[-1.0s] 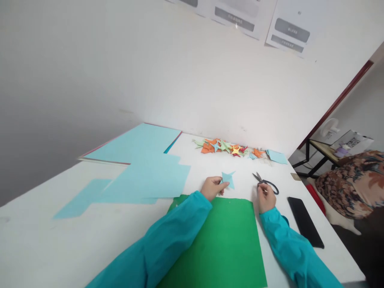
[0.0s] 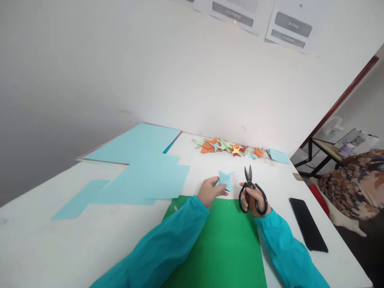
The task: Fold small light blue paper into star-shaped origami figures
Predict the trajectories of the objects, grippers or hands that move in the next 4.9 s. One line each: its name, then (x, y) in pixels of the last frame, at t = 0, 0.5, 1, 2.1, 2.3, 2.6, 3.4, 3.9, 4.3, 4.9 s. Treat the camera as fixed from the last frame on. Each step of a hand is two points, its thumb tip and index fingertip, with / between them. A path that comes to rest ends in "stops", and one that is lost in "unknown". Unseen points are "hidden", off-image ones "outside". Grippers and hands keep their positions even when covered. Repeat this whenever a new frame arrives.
light blue paper star: (225, 180) (223, 178) (228, 173) stops
black scissors: (251, 192) (240, 207) (242, 201) stops
right hand: (246, 187)/(241, 184) (236, 207)/(231, 203) (240, 198)/(234, 197) (239, 199)/(234, 207) (238, 199)/(234, 203) (238, 200)/(234, 203) (238, 201)/(235, 206) (237, 202)/(235, 207) (237, 201)/(234, 203) (237, 201)/(234, 202)

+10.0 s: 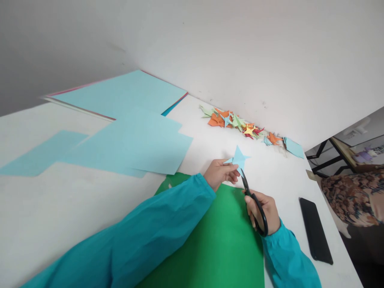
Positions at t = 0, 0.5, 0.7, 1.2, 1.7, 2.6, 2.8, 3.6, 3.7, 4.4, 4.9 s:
light blue paper star: (239, 158) (239, 158) (234, 154) (237, 158) (243, 166) (244, 167) stops
black scissors: (252, 202) (252, 202) (253, 203) (270, 175) (270, 176) (273, 181) stops
left hand: (241, 166)/(238, 170) (240, 166)/(237, 170) (237, 161)/(234, 164) (239, 165)/(234, 165) (244, 174)/(237, 168) (241, 177)/(235, 159) (240, 183)/(243, 166) (239, 181)/(243, 176) (240, 180)/(242, 176) (241, 178)/(240, 176) (240, 171)/(235, 173)
right hand: (243, 199)/(240, 193) (242, 199)/(241, 193) (243, 199)/(242, 192) (266, 185)/(271, 171) (270, 182)/(271, 174) (246, 171)/(248, 171) (245, 171)/(249, 169) (244, 174)/(240, 169) (244, 174)/(240, 171) stops

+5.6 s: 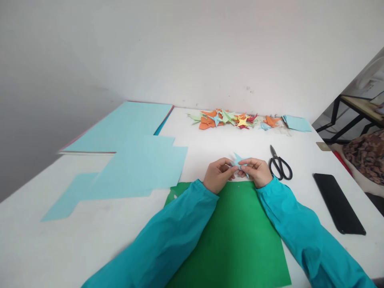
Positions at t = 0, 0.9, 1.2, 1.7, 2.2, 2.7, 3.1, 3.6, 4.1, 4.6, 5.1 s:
left hand: (241, 168)/(235, 167) (237, 164)/(230, 168) (236, 163)/(231, 167) (239, 165)/(231, 167) (238, 164)/(232, 168) (240, 167)/(233, 161) stops

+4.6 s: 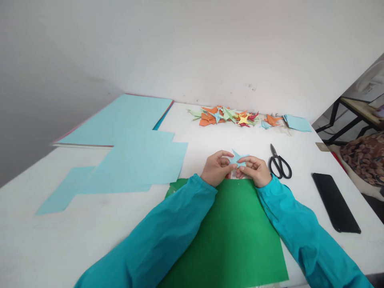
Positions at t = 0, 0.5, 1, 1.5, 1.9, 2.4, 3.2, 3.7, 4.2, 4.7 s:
left hand: (239, 165)/(233, 157) (241, 169)/(235, 159) (241, 168)/(235, 159) (241, 167)/(236, 156) (238, 163)/(234, 154) (239, 163)/(233, 159) (242, 168)/(239, 165) (240, 168)/(239, 166) (238, 169)/(238, 169) (240, 170)/(240, 170)

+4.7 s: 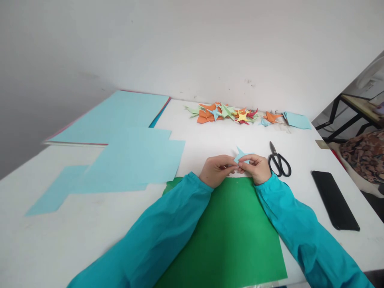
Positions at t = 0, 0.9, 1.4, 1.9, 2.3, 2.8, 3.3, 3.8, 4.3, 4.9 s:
left hand: (239, 168)/(239, 168) (237, 163)/(233, 162) (237, 162)/(232, 162) (236, 161)/(232, 160) (236, 160)/(232, 160) (235, 159)/(231, 158) (239, 163)/(233, 155) (238, 163)/(233, 155) (238, 162)/(233, 156) (240, 167)/(236, 159)

